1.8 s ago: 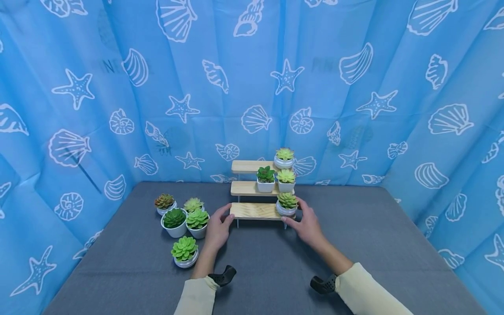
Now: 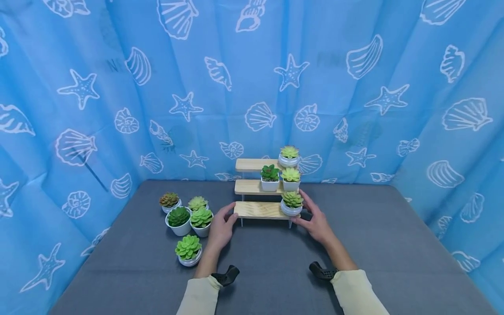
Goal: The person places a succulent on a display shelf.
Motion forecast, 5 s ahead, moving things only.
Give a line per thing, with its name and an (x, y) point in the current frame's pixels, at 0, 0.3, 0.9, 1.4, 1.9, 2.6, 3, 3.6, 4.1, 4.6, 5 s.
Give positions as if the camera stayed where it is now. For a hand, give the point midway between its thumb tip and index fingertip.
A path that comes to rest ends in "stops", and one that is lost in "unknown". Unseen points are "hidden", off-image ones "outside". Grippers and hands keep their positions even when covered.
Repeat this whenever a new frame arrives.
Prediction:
left hand: (241, 207) (241, 207) (240, 206) (241, 206) (239, 205) (235, 188) (236, 201) (210, 227) (194, 243) stops

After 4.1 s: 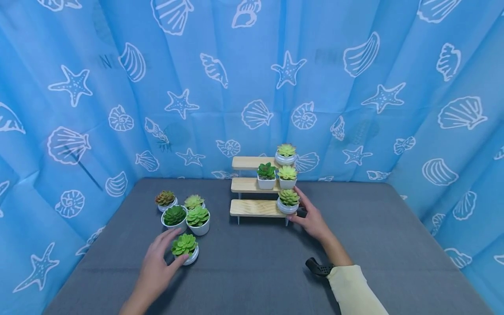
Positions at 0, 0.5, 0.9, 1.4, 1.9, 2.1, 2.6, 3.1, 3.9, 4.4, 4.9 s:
bright green succulent in round white pot: (186, 249) (185, 248) (185, 248) (187, 248) (199, 245) (208, 242) (232, 234) (246, 213) (261, 203) (265, 201) (265, 201)
left hand: (190, 242) (189, 244) (190, 245) (193, 247) (206, 244) (214, 242) (238, 234) (253, 214) (264, 203) (267, 203) (255, 210)

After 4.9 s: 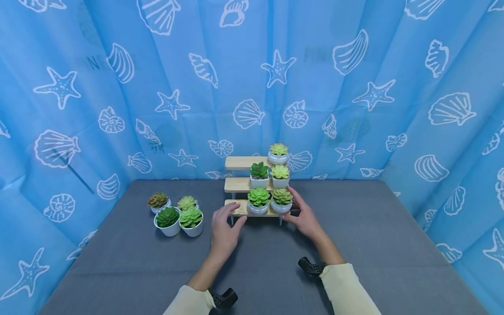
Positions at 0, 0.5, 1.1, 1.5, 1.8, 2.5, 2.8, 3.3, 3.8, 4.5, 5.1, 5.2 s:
light green succulent in tapered white pot: (191, 221) (191, 221) (191, 221) (191, 221) (191, 221) (191, 222) (191, 221) (194, 222) (202, 218) (220, 205) (229, 202) (230, 201)
left hand: (247, 210) (228, 228) (200, 240) (190, 236) (189, 232) (194, 223) (194, 220) (197, 220) (206, 214) (223, 202) (233, 199) (233, 198)

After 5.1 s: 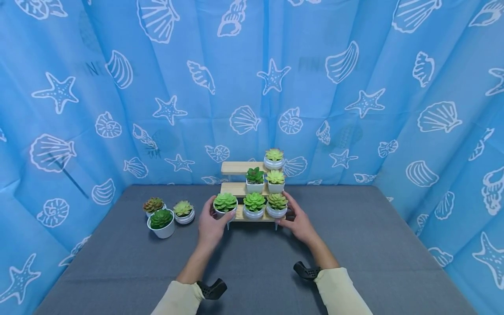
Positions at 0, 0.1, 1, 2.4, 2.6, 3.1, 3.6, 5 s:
small pale green succulent in round white pot: (184, 212) (184, 212) (184, 212) (184, 212) (184, 212) (184, 210) (184, 210) (186, 198)
left hand: (229, 203) (229, 202) (220, 207) (191, 221) (190, 218) (189, 213) (189, 209) (190, 198)

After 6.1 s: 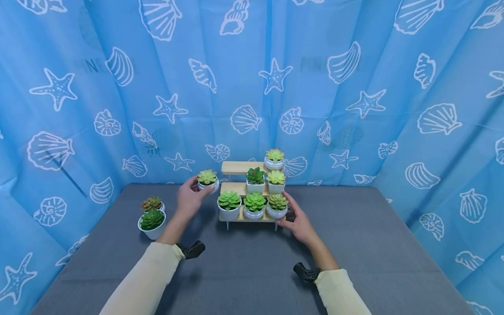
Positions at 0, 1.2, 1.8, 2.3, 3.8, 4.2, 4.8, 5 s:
small pale green succulent in round white pot: (208, 180) (222, 180) (227, 180) (232, 180) stops
left hand: (211, 180) (225, 180) (224, 182) (227, 180) (184, 193) (171, 199) (153, 208) (150, 212)

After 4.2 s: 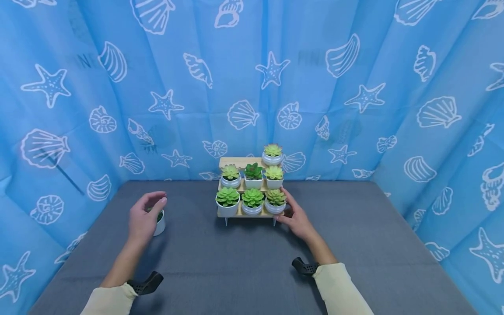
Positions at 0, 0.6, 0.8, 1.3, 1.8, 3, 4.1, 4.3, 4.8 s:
dark green succulent in tapered white pot: (156, 221) (156, 221) (156, 221) (149, 220) (151, 221) (173, 202) (186, 167) (190, 160) (203, 152)
left hand: (168, 196) (150, 205) (147, 209) (148, 217) (152, 218) (174, 199) (187, 162) (191, 156) (205, 149)

